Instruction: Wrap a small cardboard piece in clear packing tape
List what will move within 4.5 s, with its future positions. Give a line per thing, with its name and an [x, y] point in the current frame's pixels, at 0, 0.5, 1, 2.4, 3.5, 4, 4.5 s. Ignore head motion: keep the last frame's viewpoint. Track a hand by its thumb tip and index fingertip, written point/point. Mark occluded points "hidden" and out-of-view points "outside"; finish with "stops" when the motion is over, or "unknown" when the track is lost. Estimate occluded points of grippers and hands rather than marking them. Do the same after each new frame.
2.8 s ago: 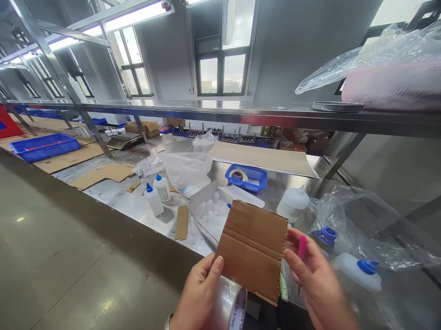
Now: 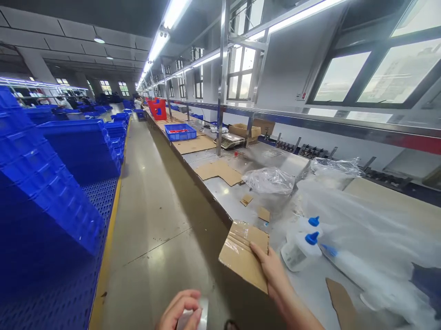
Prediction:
small square cardboard piece: [245, 255] [233, 201] [231, 202] [222, 196] stops
roll of clear packing tape: hidden hidden [217, 171] [215, 169] [216, 173] [217, 181] [222, 172]
right hand: [250, 238]/[251, 238] [238, 189]/[241, 192] [242, 192]/[245, 190] [212, 168]/[214, 173] [215, 171]/[216, 175] [220, 177]/[217, 184] [220, 169]/[218, 175]

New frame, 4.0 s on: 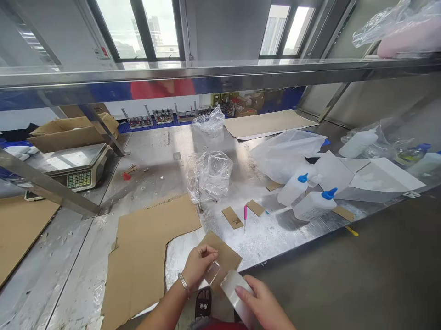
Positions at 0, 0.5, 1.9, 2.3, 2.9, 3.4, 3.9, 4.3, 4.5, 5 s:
roll of clear packing tape: [238, 295] [250, 285] outside [288, 326] [288, 323] [286, 321] stops
left hand: [219, 253]/[216, 255] [229, 232]/[227, 235] [214, 239]/[213, 238] stops
right hand: [236, 285]/[240, 296] [254, 297]/[254, 302] [278, 308]/[295, 326] [277, 303]/[293, 322] [277, 301]/[293, 318] [276, 301]/[291, 318] [275, 299]/[290, 316] stops

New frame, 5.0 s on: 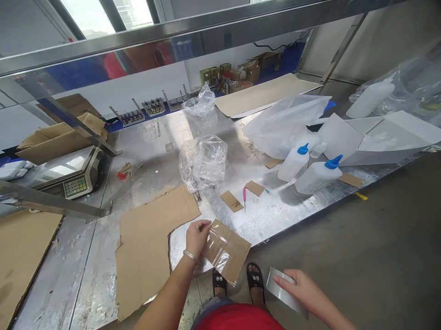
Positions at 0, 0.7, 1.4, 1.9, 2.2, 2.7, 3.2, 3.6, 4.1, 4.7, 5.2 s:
small square cardboard piece: [227, 251] [228, 253] [238, 251] [243, 258] [255, 271] [228, 326] [236, 327] [197, 292] [182, 251] [176, 235] [182, 212]
roll of clear packing tape: [287, 292] [280, 289] [283, 296] [276, 281] [250, 257] hidden hidden hidden hidden hidden hidden
pink-handled cutting tool: [245, 197] [245, 197] [245, 197] [245, 197] [245, 197] [245, 197] [245, 197] [245, 197] [241, 193] [228, 214] [244, 225]
left hand: [210, 223]/[209, 223] [207, 227]/[203, 221] [220, 230]/[214, 223] [219, 238]/[226, 229] [230, 262]/[255, 260] [222, 294]/[211, 294] [224, 318]/[230, 291] [196, 252]/[186, 274] [177, 224]/[183, 234] [148, 231]/[156, 223] [217, 252]/[193, 222]
right hand: [274, 274]/[290, 287] [268, 272]/[281, 286] [276, 282]/[289, 294] [275, 278]/[280, 286] [263, 258]/[263, 249] [279, 314]/outside [255, 322]/[267, 323] [256, 191]/[254, 200] [243, 197]/[242, 197] [209, 228]/[213, 222] [213, 231]/[222, 223]

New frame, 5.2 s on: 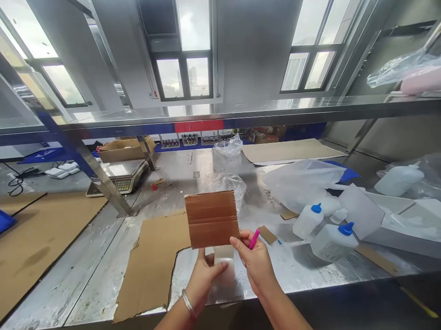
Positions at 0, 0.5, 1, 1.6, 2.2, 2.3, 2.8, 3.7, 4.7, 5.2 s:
small square cardboard piece: [212, 219] [234, 216] [235, 219] [227, 240] [225, 250] [225, 245] [220, 242] [203, 236] [234, 249] [277, 221]
roll of clear packing tape: [222, 270] [236, 278] [225, 294] [225, 309] [220, 321] [222, 315] [217, 314] [210, 316] [224, 329] [218, 316]
pink-handled cutting tool: [254, 241] [270, 242] [272, 258] [276, 269] [295, 274] [292, 286] outside [305, 321] [284, 272] [329, 252]
left hand: [228, 261]/[211, 236] [240, 283]/[217, 243] [224, 268]/[213, 239] [234, 283]/[234, 252] [226, 267]/[234, 260] [225, 265]/[234, 262] [223, 264]/[231, 268] [211, 261]/[218, 275] [235, 286]/[237, 280] [227, 290]/[225, 292]
right hand: [232, 237]/[237, 238] [248, 232]/[253, 240] [247, 244]/[252, 244] [251, 259]/[252, 266] [284, 262]/[272, 272] [282, 277]/[267, 283] [245, 313]/[235, 314] [281, 296]/[275, 289] [252, 251]/[270, 257] [291, 232]/[313, 238]

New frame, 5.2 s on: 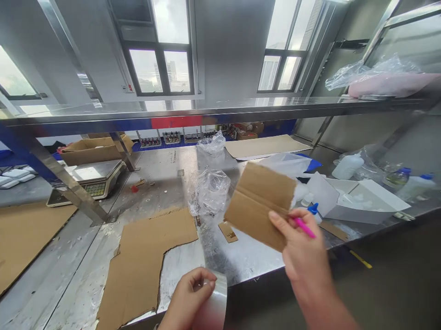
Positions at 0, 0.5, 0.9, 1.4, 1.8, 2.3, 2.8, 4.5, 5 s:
small square cardboard piece: [261, 205] [225, 235] [217, 244] [242, 233] [233, 246] [234, 243] stops
roll of clear packing tape: [211, 301] [218, 278] [208, 269] [199, 260] [197, 266] [190, 263] [184, 252] [265, 296] hidden
pink-handled cutting tool: [303, 227] [261, 247] [251, 254] [264, 245] [243, 247] [220, 248] hidden [210, 219] [210, 219]
left hand: [217, 279]/[215, 281] [228, 263]/[229, 249] [236, 285]/[230, 244] [205, 260]/[200, 245] [199, 268]/[187, 238] [192, 267]/[179, 239] [188, 273]/[181, 243] [250, 269]/[244, 280] [259, 221]/[254, 225]
right hand: [272, 215]/[290, 219] [240, 233]/[251, 238] [232, 241]/[241, 244] [250, 237]/[254, 239] [251, 249]/[245, 245] [221, 239]/[217, 230] [200, 255]/[203, 259] unknown

